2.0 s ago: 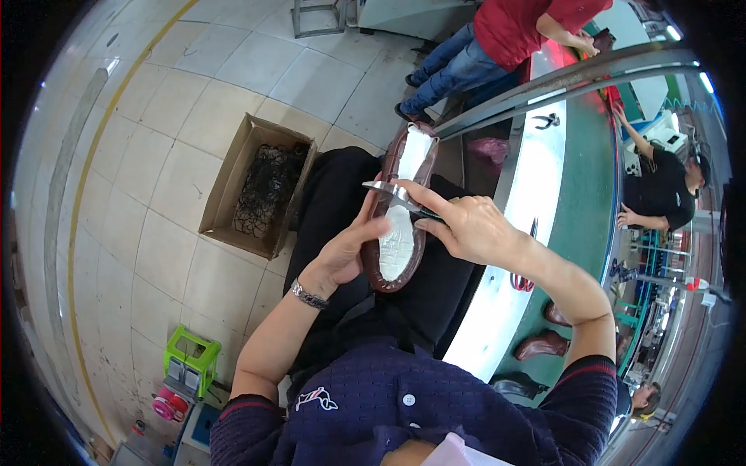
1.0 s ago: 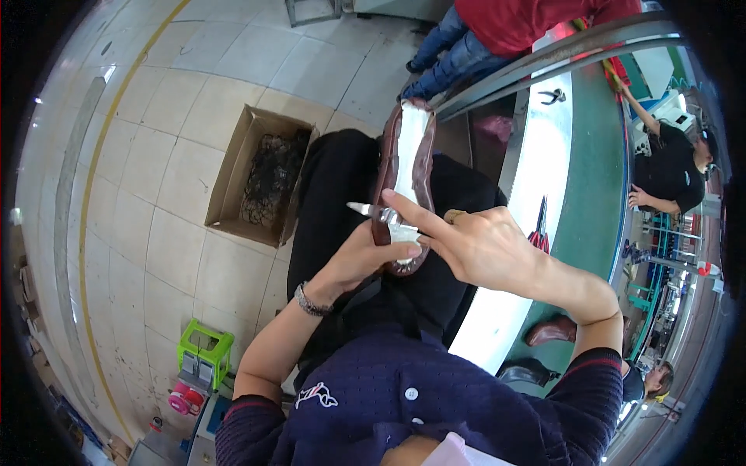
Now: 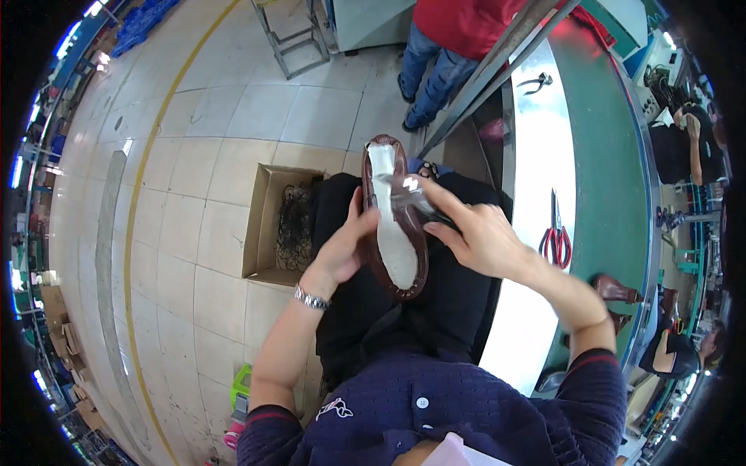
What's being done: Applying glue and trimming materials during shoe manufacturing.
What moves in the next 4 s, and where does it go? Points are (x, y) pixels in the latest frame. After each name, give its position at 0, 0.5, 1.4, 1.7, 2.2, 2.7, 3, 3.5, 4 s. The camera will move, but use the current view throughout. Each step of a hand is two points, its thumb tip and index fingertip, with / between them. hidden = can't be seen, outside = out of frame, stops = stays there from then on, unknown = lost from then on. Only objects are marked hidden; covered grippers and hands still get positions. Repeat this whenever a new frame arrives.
brown leather ankle boot: (393, 218) (412, 234) (418, 305) (417, 303) (414, 291) (415, 299) (417, 296) (420, 282) (419, 291)
green-handled lasting pliers: (422, 203) (504, 292) (458, 329) (453, 321) (448, 316) (453, 325) (454, 314) (463, 308) (509, 294)
left hand: (384, 214)/(379, 188) (422, 291)/(388, 197) (424, 271)/(416, 265) (423, 266)/(419, 265) (415, 251)/(416, 257) (417, 261)/(416, 267) (417, 255)/(416, 265) (421, 239)/(420, 250) (418, 254)/(420, 252)
right hand: (433, 233)/(415, 187) (484, 293)/(482, 281) (438, 323)/(450, 350) (435, 326)/(461, 343) (428, 316)/(457, 339) (430, 316)/(455, 346) (432, 312)/(465, 336) (452, 299)/(457, 319) (501, 290)/(512, 269)

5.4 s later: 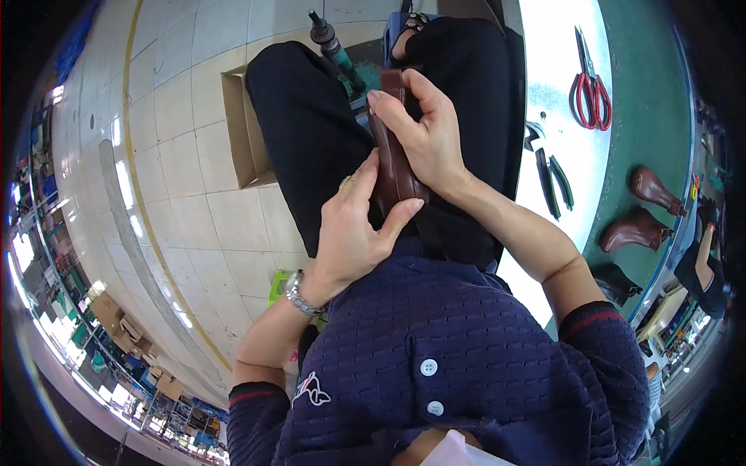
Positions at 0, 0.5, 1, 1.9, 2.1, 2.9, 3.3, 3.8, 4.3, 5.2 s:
brown leather ankle boot: (395, 157) (393, 143) (390, 151) (397, 171) (388, 156) (398, 169) (442, 146) (466, 114) (596, 87) outside
left hand: (423, 212)/(384, 153) (408, 196)/(373, 139) (407, 207)/(374, 155) (404, 125)/(404, 111) (387, 103)/(397, 98) (380, 167)/(400, 94) (430, 237)/(437, 65) (346, 39)/(457, 17) (509, 12)/(523, 27) (515, 69)/outside
right hand: (375, 97)/(385, 99) (371, 79)/(371, 90) (419, 140)/(400, 89) (394, 109)/(396, 101) (387, 98)/(384, 89) (431, 234)/(425, 148) (443, 205)/(454, 167) (461, 179)/(507, 87) (554, 155)/(593, 108) (520, 128)/(556, 61)

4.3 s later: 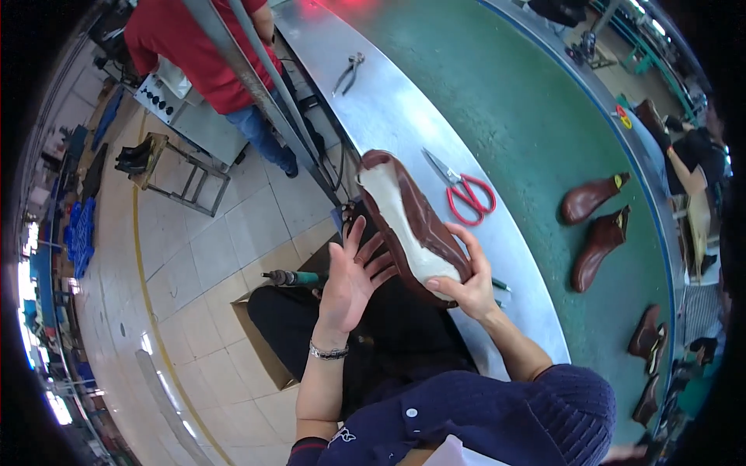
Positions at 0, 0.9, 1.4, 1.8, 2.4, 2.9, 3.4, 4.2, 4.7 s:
brown leather ankle boot: (411, 231) (330, 224) (335, 236) (347, 257) (331, 246) (526, 145) (561, 161) stops
left hand: (332, 244)/(365, 219) (367, 262)/(292, 200) (365, 266)/(288, 209) (351, 274)/(281, 239) (371, 306)/(359, 265) (358, 331)/(355, 297) (335, 398)/(407, 324) (339, 284)/(365, 240) (344, 272)/(349, 270)
right hand: (427, 289)/(444, 225) (394, 291)/(388, 231) (394, 297)/(385, 239) (396, 295)/(377, 248) (394, 306)/(380, 268) (513, 172)/(516, 176) (403, 217)/(406, 205) (345, 302)/(343, 299) (349, 295)/(355, 292)

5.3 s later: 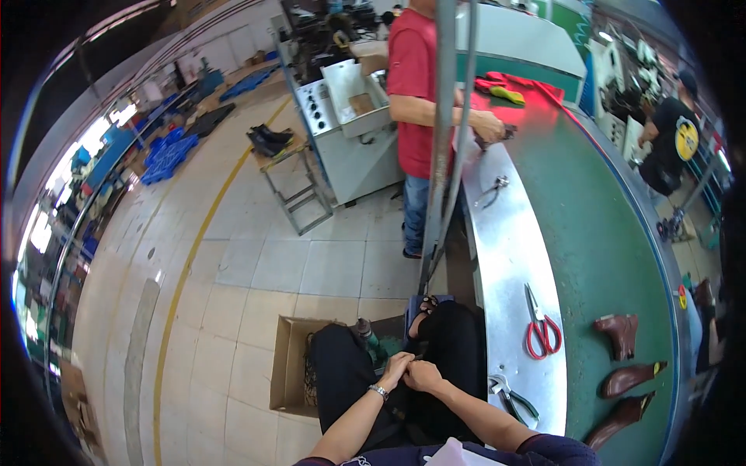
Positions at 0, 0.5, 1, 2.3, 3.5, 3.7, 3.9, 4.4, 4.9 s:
brown leather ankle boot: (492, 135) (492, 135) (492, 135) (492, 135) (492, 135) (492, 135) (492, 135) (492, 135) (566, 221)
left hand: (412, 356)/(416, 358) (405, 358)/(409, 358) (399, 347)/(398, 348) (448, 384)/(447, 380) (443, 378)/(447, 372) (435, 399)/(446, 399) (431, 383)/(440, 386) (415, 363)/(418, 364) (424, 364)/(426, 366)
right hand: (404, 374)/(410, 372) (399, 376)/(404, 374) (404, 341)/(402, 339) (433, 292)/(426, 292) (432, 290)/(426, 291) (459, 267)/(451, 263) (510, 240)/(503, 236) (500, 189)/(511, 169) (553, 211)/(564, 209)

